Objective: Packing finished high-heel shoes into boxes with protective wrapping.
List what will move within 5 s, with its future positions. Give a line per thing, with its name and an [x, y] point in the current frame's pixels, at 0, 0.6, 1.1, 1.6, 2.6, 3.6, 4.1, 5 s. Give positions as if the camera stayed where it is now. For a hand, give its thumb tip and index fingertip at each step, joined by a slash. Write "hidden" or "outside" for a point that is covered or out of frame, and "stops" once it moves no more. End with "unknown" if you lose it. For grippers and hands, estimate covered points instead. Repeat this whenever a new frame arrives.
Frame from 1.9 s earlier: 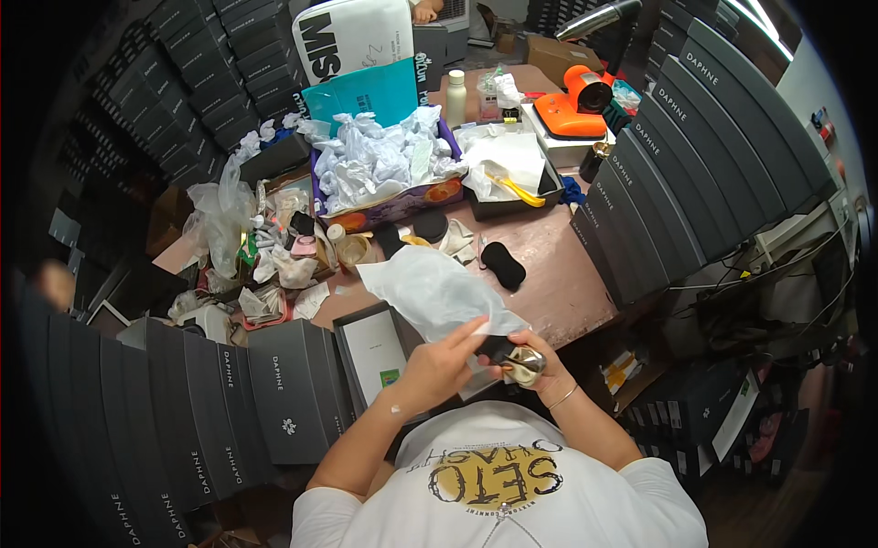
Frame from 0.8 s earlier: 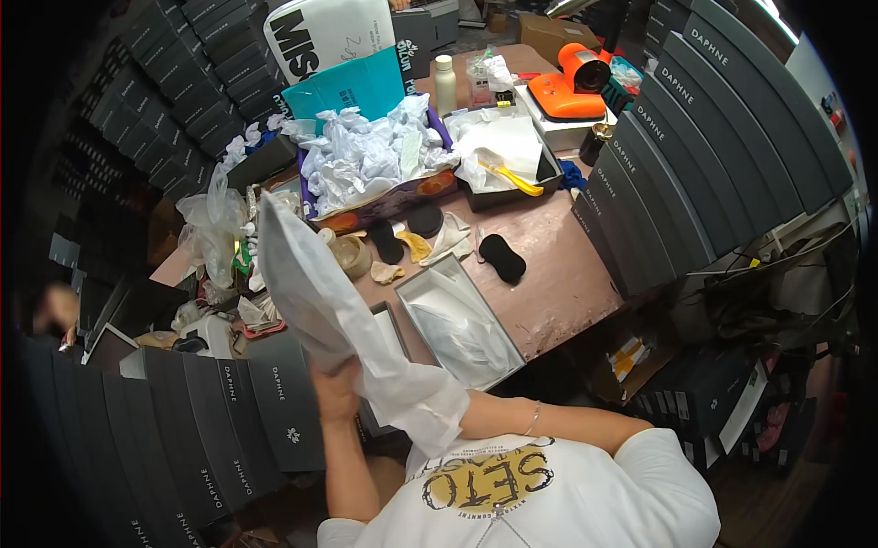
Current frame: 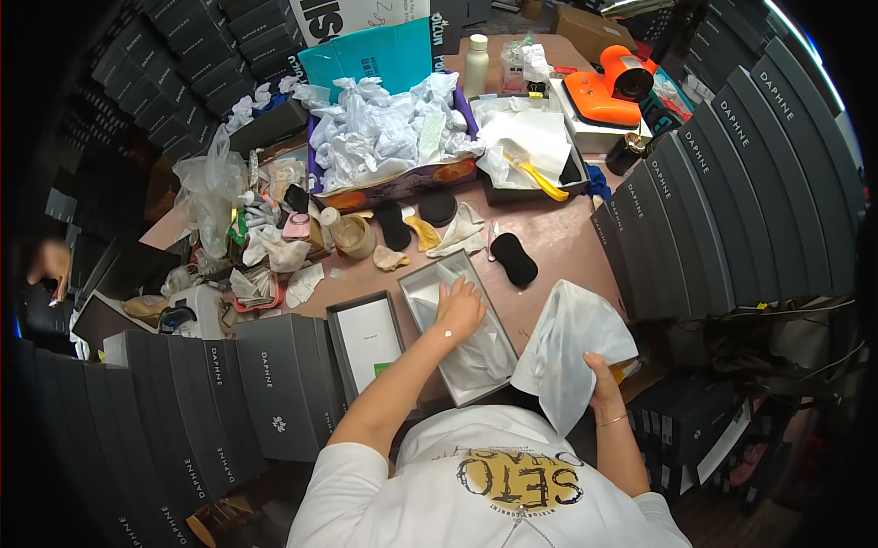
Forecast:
white protective shoe bag: [573, 349] [462, 323] hidden hidden hidden hidden hidden hidden
gray shoebox base: [460, 332] [460, 332] [460, 332] [444, 346] hidden hidden hidden hidden
gray Daphne shoebox lid: [368, 345] [360, 358] [461, 323] [453, 330] hidden hidden hidden hidden
gray shoebox base: hidden hidden hidden hidden hidden [469, 362] [474, 335] [461, 338]
gray Daphne shoebox lid: hidden hidden hidden hidden hidden [467, 345] [348, 312] [302, 366]
white protective shoe bag: hidden hidden hidden hidden hidden hidden [464, 333] [463, 368]
left hand: [493, 305]/[486, 294] [435, 361]/[428, 352] [436, 378]/[440, 364] [421, 353]/[427, 345] [644, 465]/[675, 416] [439, 369]/[445, 365] [369, 394]/[360, 390] [413, 314]/[449, 310]
right hand: [584, 356]/[569, 340] [474, 327]/[467, 301] [503, 324]/[504, 305] [468, 333]/[483, 310] [852, 340]/[855, 309] [498, 346]/[503, 344] [512, 343]/[512, 334] [487, 358]/[479, 360]

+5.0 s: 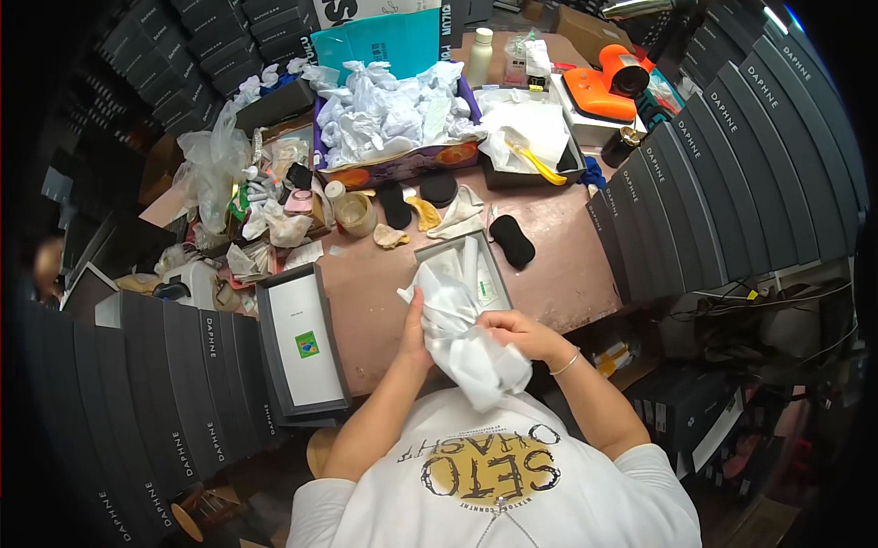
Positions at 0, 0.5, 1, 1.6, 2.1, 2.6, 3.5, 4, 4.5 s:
black high-heel shoe: [453, 329] [386, 313] [407, 339] [498, 301] [430, 335] [402, 335] [413, 356] [438, 336] [425, 327]
white protective shoe bag: [466, 337] [401, 309] [426, 336] [368, 244] [381, 279] stops
white paper stuffing wad: hidden hidden hidden [491, 279] [441, 316] [475, 285] [493, 303] [493, 303] [483, 293]
left hand: [414, 287]/[448, 286] [323, 316]/[344, 297] [337, 310]/[361, 292] [371, 292]/[359, 279] [442, 356]/[440, 330] [431, 354]/[406, 329] [372, 292]/[381, 299] [393, 326]/[415, 320] [424, 349]/[423, 337]
right hand: [489, 328]/[481, 331] [454, 368]/[455, 356] [460, 351]/[452, 336] [517, 333]/[515, 310] [444, 329]/[457, 315] [460, 312]/[462, 309] [383, 350]/[367, 342] [407, 361]/[416, 346] [487, 304]/[487, 281]

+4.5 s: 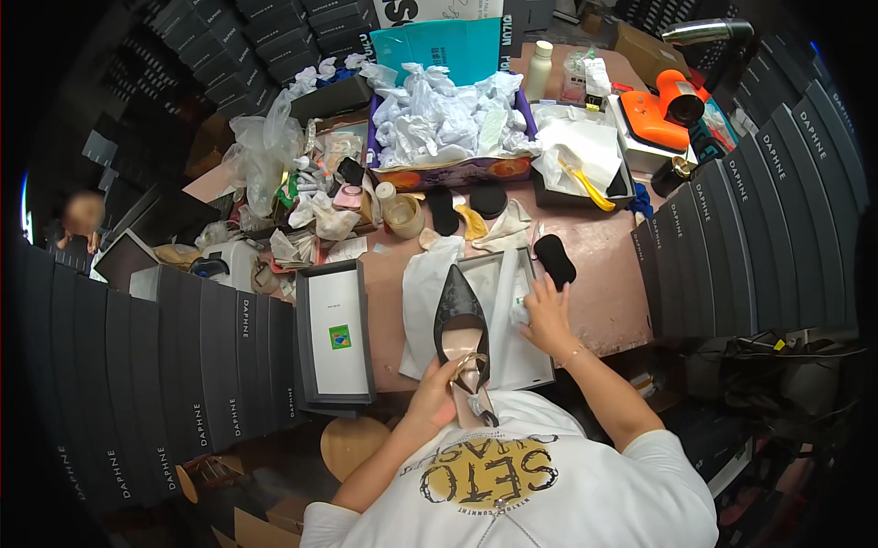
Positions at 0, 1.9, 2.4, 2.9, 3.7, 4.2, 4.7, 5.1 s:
black high-heel shoe: [464, 342] [384, 308] stops
black high-heel shoe: hidden hidden hidden [494, 278] [471, 326] [454, 335] [445, 338] [452, 337]
white protective shoe bag: [483, 290] [493, 317] [510, 282] [375, 256] [411, 270] stops
white paper stuffing wad: hidden hidden hidden [491, 288] [471, 313] [457, 330] [481, 296] [481, 296]
left hand: [457, 356]/[457, 344] [448, 296]/[479, 284] [486, 257]/[502, 237] [299, 316]/[321, 272] [444, 299]/[474, 310] [467, 363]/[473, 344] [455, 361]/[457, 347] [412, 324]/[445, 319]
right hand: [525, 321]/[528, 298] [531, 281]/[524, 284] [562, 251]/[566, 256] [528, 292]/[535, 272] [468, 342]/[452, 329] [476, 337]/[473, 321] [471, 348]/[470, 328] [426, 334]/[426, 322]

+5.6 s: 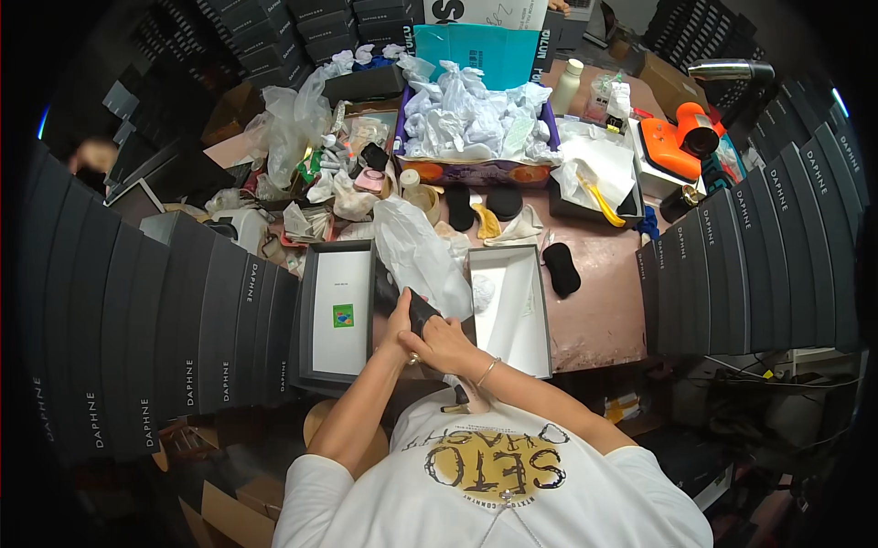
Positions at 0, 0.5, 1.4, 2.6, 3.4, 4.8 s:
black high-heel shoe: [439, 342] [445, 345] [457, 384] [452, 454] [478, 393] [512, 296]
left hand: [407, 281]/[426, 294] [421, 288]/[436, 289] [415, 348]/[416, 345] [408, 416]/[423, 411] [490, 408]/[491, 389] [399, 309]/[385, 311]
right hand: [401, 339]/[426, 339] [457, 360]/[444, 358] [421, 368]/[427, 345] [421, 468]/[430, 448] [489, 299]/[475, 289] [473, 309]/[461, 278]

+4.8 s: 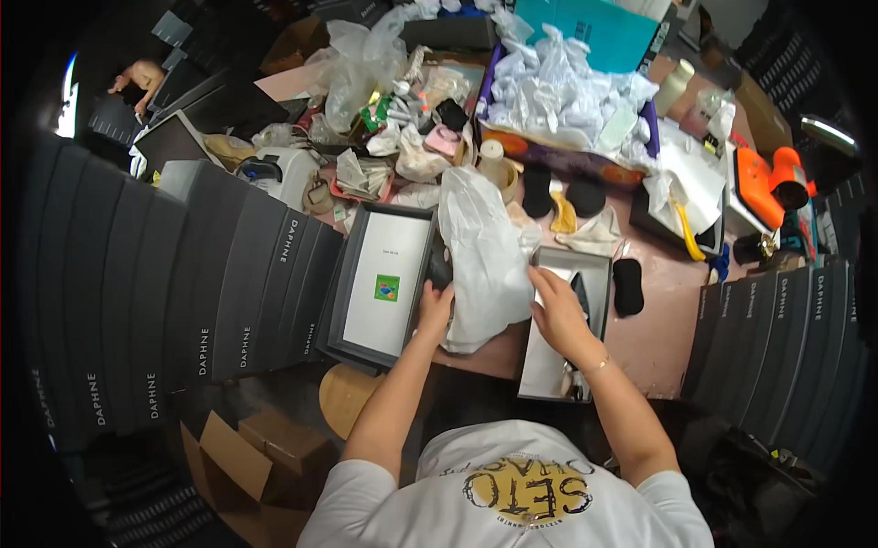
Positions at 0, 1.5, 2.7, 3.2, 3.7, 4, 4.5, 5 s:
black high-heel shoe: [439, 267] [477, 305] [518, 310] [525, 307] [475, 273] [480, 271] [475, 270] [511, 285]
black high-heel shoe: [578, 308] [593, 332] [570, 322] [577, 326] stops
white protective shoe bag: [484, 260] [550, 295] stops
black oval sponge: [627, 288] [627, 288] [627, 288] [627, 288] [631, 291] [525, 353] [551, 368] [503, 360]
left hand: [449, 284]/[433, 281] [464, 330]/[452, 303] [490, 336]/[508, 343] [529, 336]/[537, 336] [503, 286]/[503, 294] [490, 276]/[508, 287] [473, 279]/[506, 285] [480, 321]/[540, 285]
right hand: [533, 310]/[529, 275] [584, 371]/[596, 339] [565, 362]/[586, 329] [550, 376]/[549, 365] [633, 300]/[639, 268] [540, 385]/[530, 358] [554, 383]/[555, 352] [520, 391]/[512, 362]

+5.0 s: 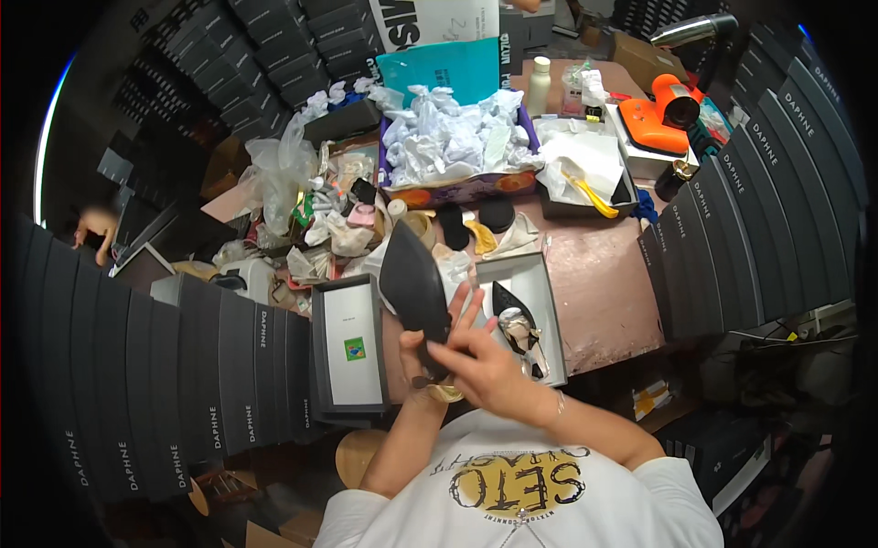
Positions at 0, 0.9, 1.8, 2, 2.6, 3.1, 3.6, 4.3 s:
black high-heel shoe: [418, 299] [497, 381] [416, 313] [429, 299] stops
black high-heel shoe: [516, 323] [516, 323] [516, 323] [516, 323] [518, 352] [486, 406] [492, 413] [460, 377]
black oval sponge: [439, 359] [498, 301] [510, 395] [590, 357] [613, 311] [501, 359] [510, 383] [521, 353]
left hand: [408, 334]/[446, 292] [501, 428]/[514, 415] [423, 316]/[422, 315] [496, 358]/[511, 326] [529, 347]/[542, 328] [517, 386]/[528, 380] [506, 349]/[530, 368] [455, 332]/[478, 333]
right hand: [467, 382]/[442, 356] [499, 318]/[503, 313] [522, 394]/[514, 382] [590, 352]/[587, 340] [622, 309]/[620, 289] [536, 359]/[514, 353] [537, 384]/[525, 378] [535, 366]/[528, 340]

